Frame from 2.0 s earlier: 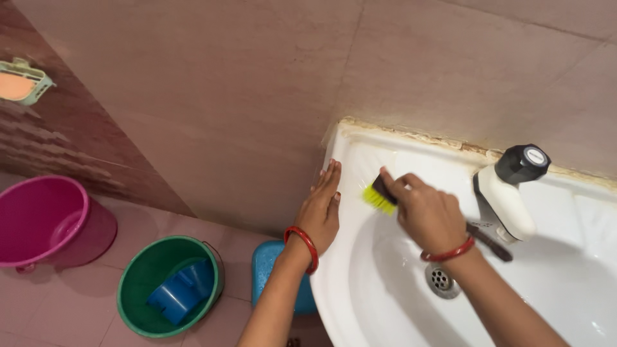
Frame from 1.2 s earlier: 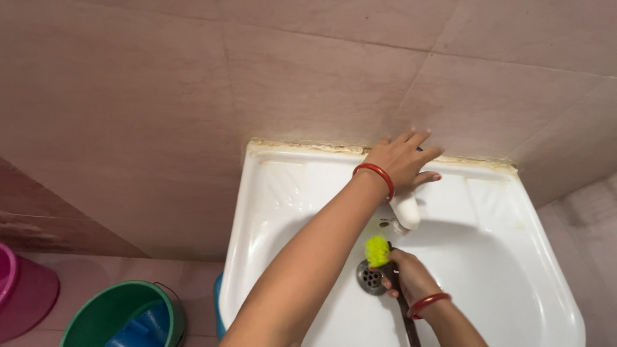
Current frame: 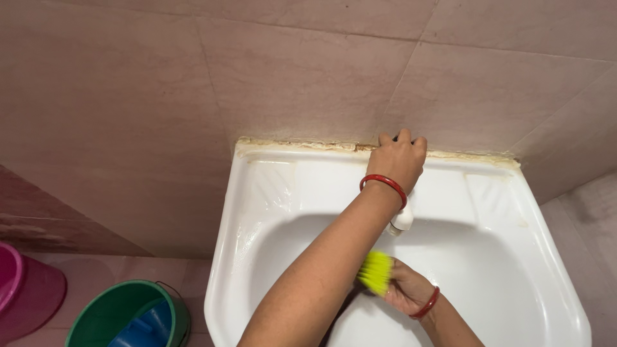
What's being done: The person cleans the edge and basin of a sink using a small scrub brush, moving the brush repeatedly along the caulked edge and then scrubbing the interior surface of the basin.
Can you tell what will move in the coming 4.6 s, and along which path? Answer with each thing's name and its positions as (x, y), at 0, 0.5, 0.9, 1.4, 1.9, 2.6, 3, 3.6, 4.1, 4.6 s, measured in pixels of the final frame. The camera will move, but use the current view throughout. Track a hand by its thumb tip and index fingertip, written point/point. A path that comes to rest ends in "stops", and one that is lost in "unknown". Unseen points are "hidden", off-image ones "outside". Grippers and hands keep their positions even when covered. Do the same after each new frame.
black scrub brush with yellow-green bristles: (361, 287) (357, 290) (357, 290) (357, 290) (358, 304) (353, 230) (365, 221) (404, 196) (401, 195) (421, 198)
black tap knob: (400, 147) (399, 146) (410, 159) (405, 158) (400, 157) stops
left hand: (408, 160)/(411, 151) (402, 167)/(406, 148) (412, 174)/(422, 160) (312, 159)/(313, 155) (257, 206)/(267, 190) (252, 216)/(244, 180) (253, 217)/(246, 183) (257, 215)/(252, 183) (259, 214)/(255, 183) (253, 214)/(256, 170)
right hand: (375, 260)/(362, 261) (385, 234)/(372, 227) (492, 202)/(487, 207) (325, 132)/(320, 133) (350, 294)/(382, 263) (300, 202)/(316, 184) (323, 196)/(316, 166) (365, 171)/(366, 144) (350, 172)/(349, 149) (360, 172)/(363, 148)

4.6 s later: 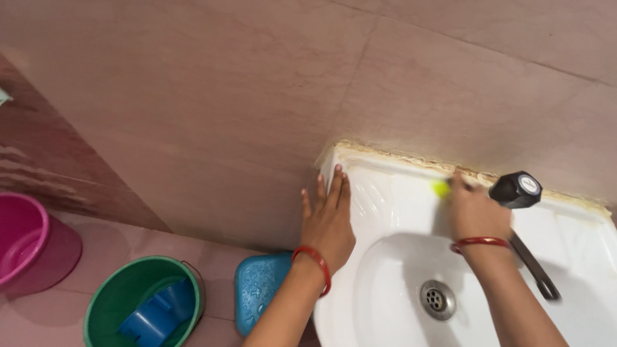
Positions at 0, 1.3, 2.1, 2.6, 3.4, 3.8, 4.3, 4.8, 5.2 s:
black scrub brush with yellow-green bristles: (496, 227) (464, 219) (477, 244) (482, 227) (446, 220) (448, 220) (449, 225) (464, 208) (422, 187)
left hand: (333, 220)/(341, 174) (343, 188)/(341, 153) (340, 185)/(338, 152) (340, 185)/(339, 152) (337, 182)/(337, 150) (335, 180)/(337, 149) stops
right hand: (446, 192)/(449, 168) (423, 189)/(419, 165) (433, 205)/(427, 181) (437, 191)/(438, 163) (402, 191)/(396, 168) (409, 199)/(400, 173) (406, 201)/(397, 176) (418, 180)/(416, 155) (374, 174)/(365, 150)

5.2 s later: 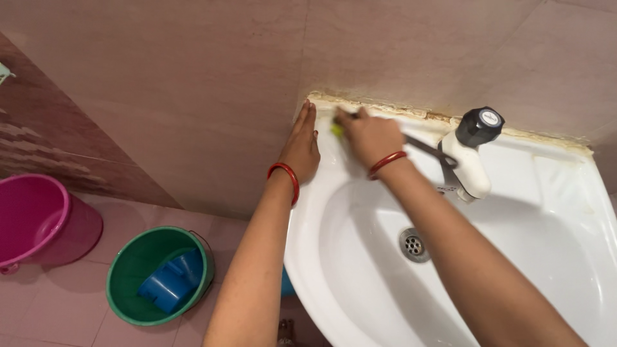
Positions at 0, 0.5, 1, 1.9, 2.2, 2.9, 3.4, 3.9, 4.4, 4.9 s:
black scrub brush with yellow-green bristles: (395, 136) (385, 130) (383, 121) (407, 152) (405, 160) (391, 145) (385, 128) (380, 149) (380, 137) (383, 143)
left hand: (312, 135)/(312, 104) (310, 131)/(308, 102) (308, 131)/(311, 105) (307, 127)/(309, 102) (305, 128)/(307, 103) (306, 127)/(308, 104) (305, 128)/(308, 105) (302, 130)/(306, 102) (285, 120)/(306, 109) (291, 120)/(307, 109)
right hand: (351, 129)/(341, 107) (336, 122)/(328, 103) (336, 121)/(326, 103) (356, 147)/(339, 127) (354, 152)/(339, 131) (347, 140)/(329, 122) (336, 127)/(325, 110) (320, 151)/(311, 140) (322, 141)/(312, 132) (327, 157)/(314, 139)

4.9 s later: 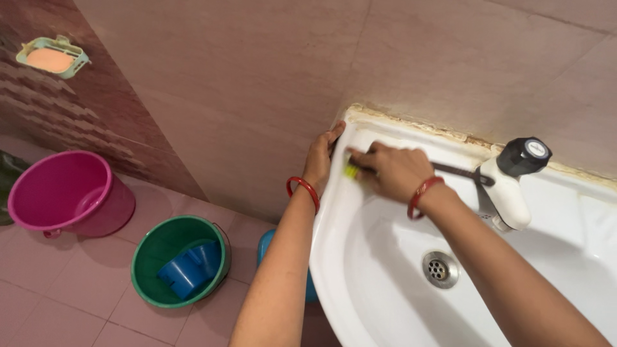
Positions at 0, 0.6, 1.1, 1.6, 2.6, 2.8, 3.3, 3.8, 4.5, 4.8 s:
black scrub brush with yellow-green bristles: (419, 166) (427, 143) (426, 159) (414, 160) (452, 158) (465, 184) (491, 216) (443, 209) (460, 160) (440, 152)
left hand: (328, 133)/(344, 124) (340, 147)/(345, 124) (337, 144)/(344, 127) (333, 149)/(343, 128) (348, 146)/(340, 129) (351, 150)/(340, 129) (347, 148)/(338, 128) stops
right hand: (361, 174)/(349, 154) (371, 142)/(364, 125) (366, 166)/(356, 150) (357, 172)/(342, 156) (403, 138)/(400, 124) (432, 151)/(434, 134) (442, 176)/(441, 159) (404, 176)/(402, 154) (404, 153)/(397, 137) (386, 143)/(385, 127)

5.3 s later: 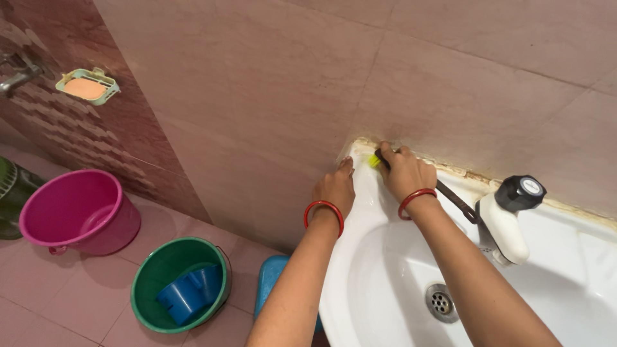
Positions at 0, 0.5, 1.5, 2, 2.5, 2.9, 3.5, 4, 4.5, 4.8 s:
black scrub brush with yellow-green bristles: (426, 180) (412, 180) (491, 242) (443, 266) (470, 241) (467, 239) (463, 260) (461, 229) (460, 243) (463, 234)
left hand: (348, 173)/(349, 161) (348, 179)/(342, 184) (355, 180)/(341, 186) (354, 179)/(340, 186) (355, 182)/(340, 187) (354, 181)/(339, 186) (352, 180)/(337, 187) (353, 181)/(337, 186) (353, 180)/(337, 180) (353, 181)/(337, 187)
right hand: (376, 165)/(373, 150) (377, 165)/(372, 144) (455, 215)/(470, 184) (415, 232)/(427, 201) (450, 206)/(473, 181) (449, 204)/(460, 194) (443, 219)/(463, 198) (449, 202)/(474, 176) (445, 233)/(472, 208) (448, 220)/(476, 196)

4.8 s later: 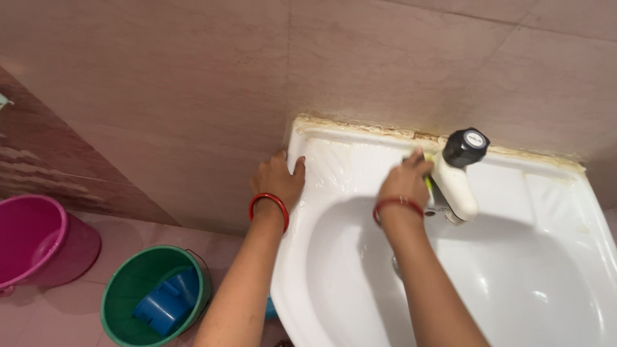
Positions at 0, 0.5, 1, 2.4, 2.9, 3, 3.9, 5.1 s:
black scrub brush with yellow-green bristles: (420, 191) (417, 202) (423, 175) (412, 197) (423, 181) (419, 179) (388, 195) (423, 177)
right hand: (404, 179)/(428, 150) (401, 200)/(426, 167) (406, 168)/(428, 137) (396, 191)/(414, 165) (407, 171)/(415, 155) (402, 184)/(421, 149) (353, 173)/(355, 145) (382, 147)/(379, 131)

